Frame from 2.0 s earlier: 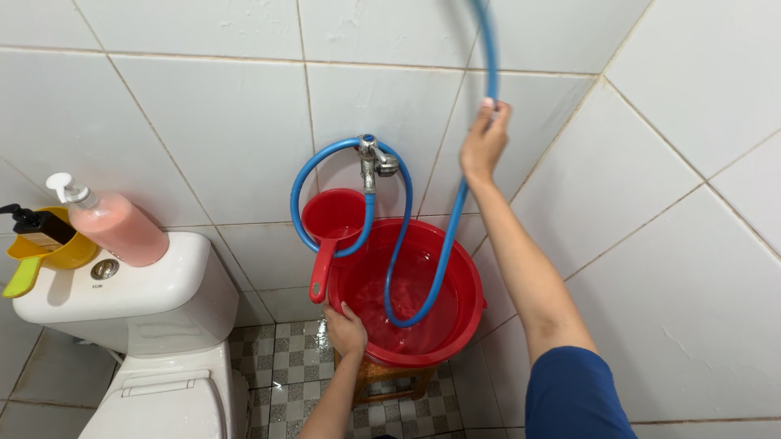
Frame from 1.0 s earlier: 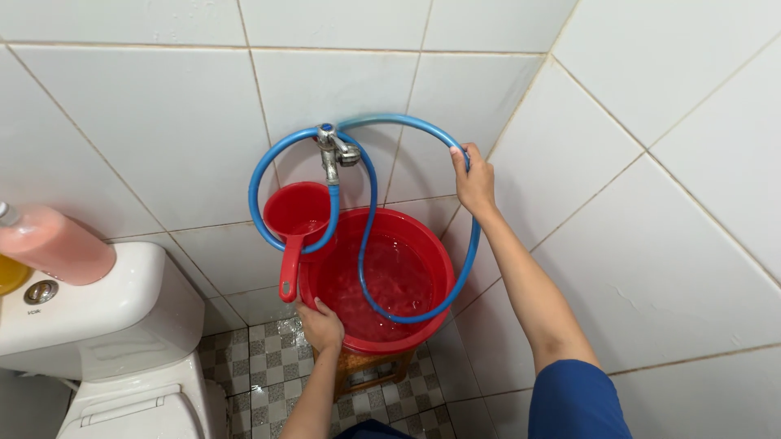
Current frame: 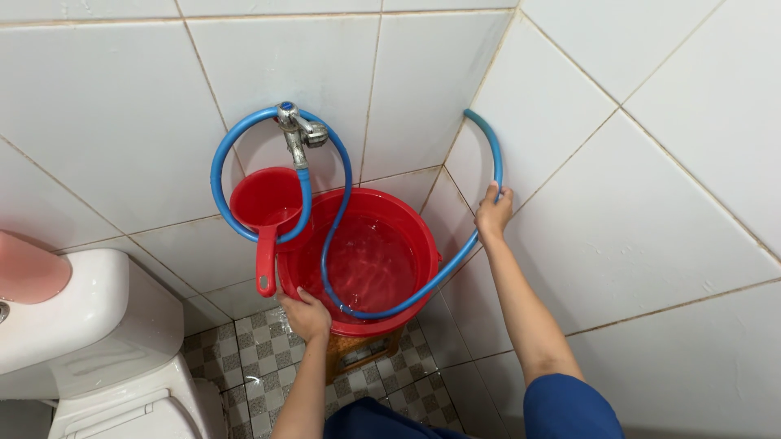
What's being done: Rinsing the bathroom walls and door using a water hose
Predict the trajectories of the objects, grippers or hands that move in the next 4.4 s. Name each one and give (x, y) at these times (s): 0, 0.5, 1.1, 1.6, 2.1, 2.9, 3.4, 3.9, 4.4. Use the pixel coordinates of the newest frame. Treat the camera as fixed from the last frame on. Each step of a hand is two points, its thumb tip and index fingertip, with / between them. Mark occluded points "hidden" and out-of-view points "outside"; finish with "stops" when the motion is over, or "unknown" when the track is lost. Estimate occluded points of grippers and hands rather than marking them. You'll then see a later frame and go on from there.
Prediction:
blue water hose: (372, 315) (392, 299) (365, 307) (333, 299) (364, 300) (335, 301) (340, 300) (349, 296) (330, 297)
right hand: (495, 183)/(493, 187) (424, 124)/(433, 116) (329, 147)/(329, 137) (356, 98)/(365, 86) (317, 104)/(317, 91) (342, 79)/(347, 64) (285, 44)/(284, 21) (322, 10)/outside (265, 7)/outside

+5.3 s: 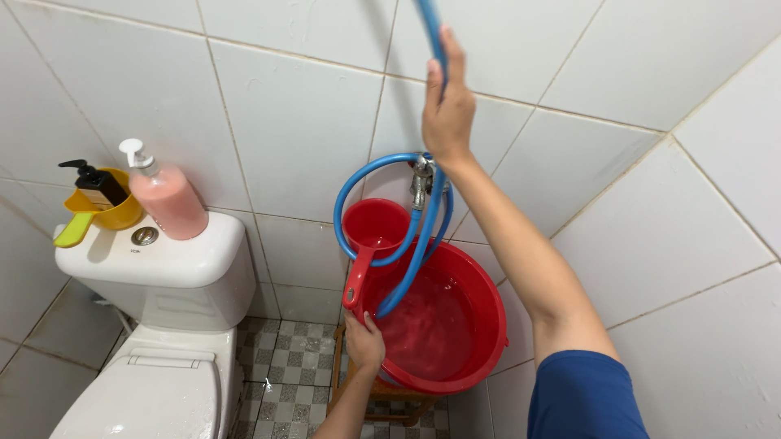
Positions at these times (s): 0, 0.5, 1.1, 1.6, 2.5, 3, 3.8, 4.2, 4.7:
blue water hose: (383, 312) (396, 330) (398, 331) (437, 357) (455, 380) (438, 422) (420, 389) (426, 398) (380, 376)
left hand: (364, 311)/(351, 306) (365, 313)/(354, 309) (365, 315)/(354, 310) (363, 315)/(351, 312) (364, 315)/(348, 311) (290, 395)/(290, 387) outside outside outside
right hand: (434, 66)/(442, 32) (393, 108)/(396, 78) (460, 110)/(463, 83) (509, 162)/(511, 142) (579, 252)/(571, 251) (416, 283)/(415, 272) (181, 413)/(193, 399) (143, 420)/(158, 409) outside

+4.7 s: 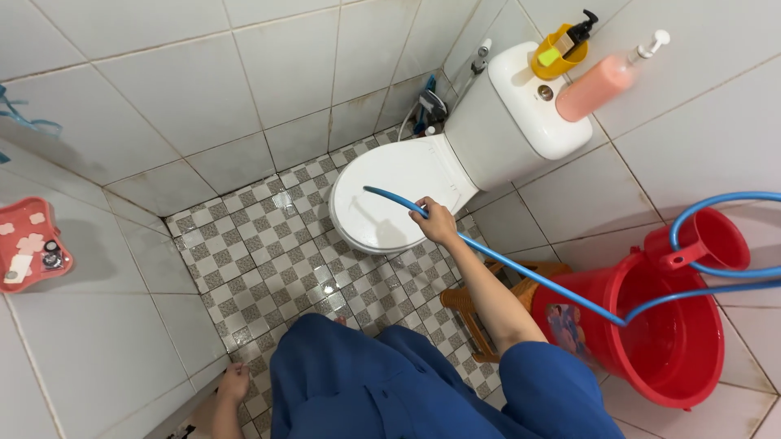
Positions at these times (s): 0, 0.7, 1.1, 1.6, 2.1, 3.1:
blue water hose: (620, 322) (624, 315) (631, 330) (632, 344) stops
left hand: (249, 355)/(245, 358) (255, 362)/(252, 365) (263, 353)/(259, 357) (275, 330)/(270, 332) (283, 327)/(277, 331) (284, 329)/(279, 333)
right hand: (411, 212)/(416, 211) (426, 222)/(424, 219) (444, 236)/(443, 229) (462, 251)/(461, 246) (449, 263)/(446, 256) (471, 241)/(470, 233)

